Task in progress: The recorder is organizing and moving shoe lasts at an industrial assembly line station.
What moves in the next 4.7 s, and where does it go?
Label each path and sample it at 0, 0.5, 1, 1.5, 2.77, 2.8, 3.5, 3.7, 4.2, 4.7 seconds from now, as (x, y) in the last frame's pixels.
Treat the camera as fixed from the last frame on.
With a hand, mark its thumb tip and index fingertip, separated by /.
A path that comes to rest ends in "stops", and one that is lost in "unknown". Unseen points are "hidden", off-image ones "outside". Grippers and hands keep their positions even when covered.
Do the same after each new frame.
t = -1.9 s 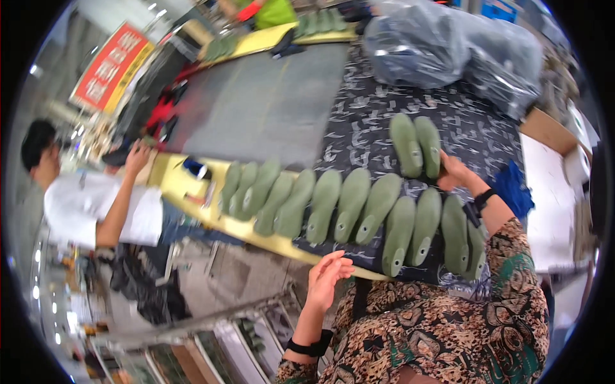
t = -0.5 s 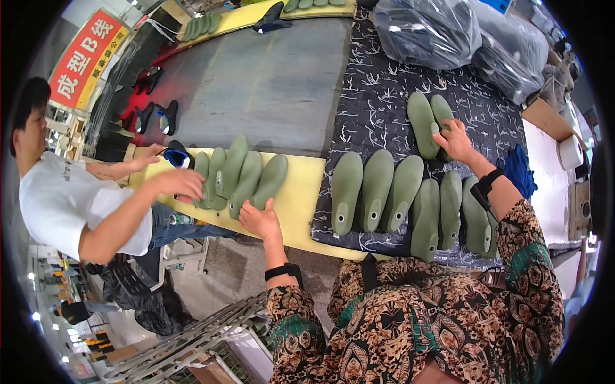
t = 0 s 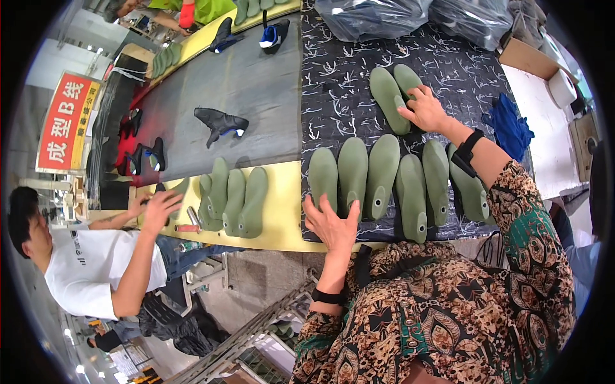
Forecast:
green shoe last: (323, 180) (325, 178) (304, 175) (277, 192) (268, 197) stops
green shoe last: (352, 176) (354, 172) (331, 171) (298, 167) (285, 176) stops
green shoe last: (411, 197) (411, 197) (411, 197) (411, 197) (406, 180) (404, 181) (399, 177) (396, 173) (391, 171) (399, 161)
green shoe last: (436, 182) (436, 182) (436, 182) (436, 182) (436, 182) (436, 182) (433, 170) (431, 175) (432, 177) (432, 165)
green shoe last: (389, 99) (392, 100) (395, 98) (409, 99) (396, 98) (395, 98) stops
green shoe last: (410, 88) (414, 89) (415, 87) (430, 89) (417, 86) (415, 85) (416, 87) stops
left hand: (356, 202)/(327, 196) (374, 202)/(344, 203) (331, 202)/(313, 198) (322, 188)/(298, 184) (436, 217)/(425, 186) (440, 220)/(430, 188) (436, 208)/(439, 188) (425, 207)/(426, 188) (404, 216)/(391, 188) (439, 201)/(422, 194)
right hand: (401, 111)/(412, 109) (397, 111)/(409, 110) (396, 109)/(406, 109) (393, 112)/(405, 111) (393, 111)/(404, 108) stops

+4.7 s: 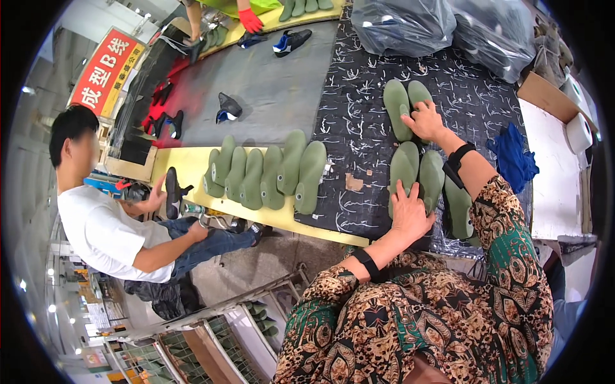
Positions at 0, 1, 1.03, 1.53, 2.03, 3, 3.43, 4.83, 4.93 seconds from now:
green shoe last: (403, 175) (344, 113) (347, 113) (342, 114) stops
green shoe last: (430, 180) (368, 102) (369, 102) (364, 108) stops
green shoe last: (421, 102) (417, 104) (421, 103) (421, 90) (419, 114) stops
green shoe last: hidden hidden hidden hidden hidden (279, 319) (321, 297) (393, 200) (393, 200)
green shoe last: hidden hidden hidden hidden hidden hidden (308, 320) (360, 199) (348, 200)
left hand: (430, 215)/(415, 205) (386, 123)/(369, 106) (388, 123)/(370, 103) (324, 304)/(316, 300) (317, 327)/(313, 326) (291, 336)/(291, 335) (321, 331)/(316, 330) (355, 246)/(351, 212) (353, 241)/(345, 217)
right hand: (402, 119)/(413, 118) (409, 123)/(417, 122) (410, 122)/(418, 121) (417, 103)/(416, 94) (328, 243)/(320, 233) (278, 333)/(273, 326) (326, 301)/(324, 292) (360, 226)/(353, 203) (352, 224)/(350, 199)

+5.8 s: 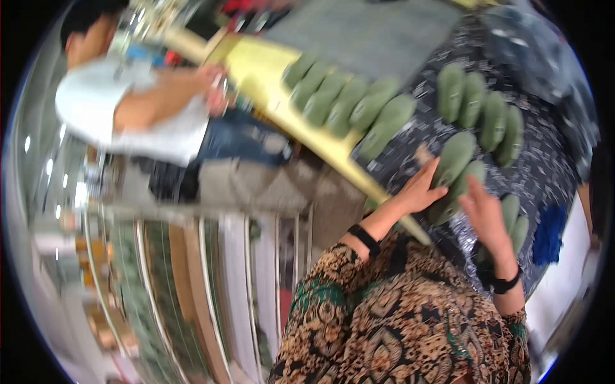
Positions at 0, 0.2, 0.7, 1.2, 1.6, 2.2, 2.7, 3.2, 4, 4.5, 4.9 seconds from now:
green shoe last: hidden hidden hidden (253, 212) (269, 214) (369, 250) (547, 164) (538, 143) stops
green shoe last: hidden hidden hidden hidden (277, 251) (311, 261) (342, 209) (490, 195) (562, 190) (556, 132) (556, 132)
left hand: (443, 191)/(435, 157) (370, 214)/(358, 199) (283, 253)/(280, 251) (265, 239)/(262, 238) (277, 254)/(272, 255) (301, 281)/(299, 270) (320, 256)/(313, 234) (454, 212)/(458, 169) (411, 231)/(413, 204) (346, 268)/(342, 255) (323, 283)/(317, 276)
right hand: (463, 200)/(468, 181) (418, 222)/(414, 200) (330, 256)/(330, 245) (262, 230)/(261, 221) (267, 233)/(266, 230) (398, 258)/(394, 247) (553, 193)/(538, 192) (554, 192)/(522, 200) (552, 207)/(557, 203) unknown

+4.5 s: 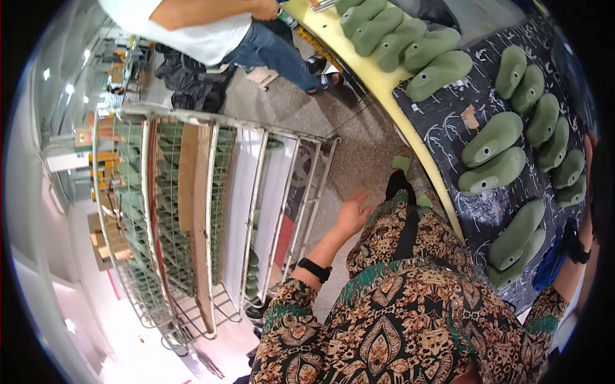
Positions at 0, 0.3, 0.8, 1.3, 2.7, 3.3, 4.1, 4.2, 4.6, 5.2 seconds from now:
green shoe last: (522, 257) (522, 257) (522, 257) (522, 257) (522, 257) (522, 257) (522, 257) (522, 257) (559, 262) (562, 262)
green shoe last: hidden hidden hidden hidden (330, 146) (552, 214) (548, 223) (549, 225) (550, 205) (565, 208)
green shoe last: hidden hidden (295, 128) (308, 131) (339, 232) (523, 214) (558, 223) (559, 225) (536, 194) (539, 182)
left hand: (387, 200)/(387, 186) (358, 209)/(353, 200) (310, 147)/(295, 138) (308, 141)/(303, 128) (325, 196)/(349, 203) (526, 173)/(528, 190) (576, 200)/(563, 223) (576, 205)/(565, 227) (553, 182)/(543, 180) (542, 167)/(539, 145)

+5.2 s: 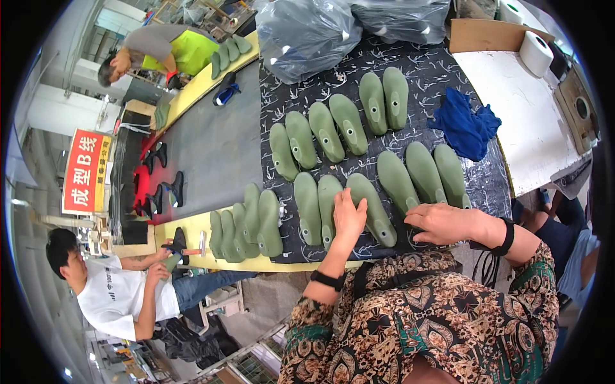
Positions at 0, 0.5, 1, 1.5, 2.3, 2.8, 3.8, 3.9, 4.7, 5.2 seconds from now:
green shoe last: (330, 206) (325, 212) (322, 80) stops
green shoe last: (307, 207) (300, 206) (291, 86) stops
green shoe last: (398, 184) (414, 37) stops
green shoe last: (372, 208) (373, 200) (384, 100) stops
green shoe last: hidden hidden hidden hidden (318, 350) (292, 333) (292, 333) (292, 333) (292, 333) hidden
green shoe last: hidden hidden hidden hidden hidden outside (398, 370) (395, 367) (377, 324) (322, 349)
green shoe last: hidden hidden hidden hidden hidden hidden (334, 367) (334, 367) outside (375, 366)
left hand: (363, 200)/(346, 193) (330, 226)/(314, 227) (331, 258)/(312, 259) (357, 336)/(354, 340) (332, 354)/(322, 359) outside (404, 372)/(400, 379) (406, 368)/(400, 376) outside (387, 367)/(384, 372)
right hand: (418, 240)/(412, 221) (377, 243)/(359, 218) (328, 251)/(310, 237) (352, 299)/(339, 295) (390, 289)/(385, 286) (392, 288)/(386, 286) (383, 329)/(367, 337) (381, 334)/(365, 344) (364, 329)/(378, 334) (350, 323)/(362, 331)

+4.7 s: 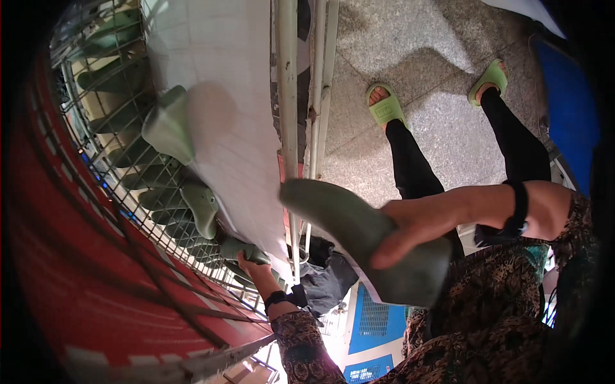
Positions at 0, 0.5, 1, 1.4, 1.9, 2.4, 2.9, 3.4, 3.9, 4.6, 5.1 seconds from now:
green shoe last: (370, 244) (210, 188) (210, 188) hidden hidden hidden hidden hidden hidden hidden hidden
green shoe last: (243, 252) (278, 248) hidden hidden hidden hidden hidden hidden hidden hidden hidden
left hand: (233, 261)/(235, 258) (292, 257)/(276, 247) unknown
right hand: (367, 277)/(356, 263) (377, 284)/(357, 275) unknown

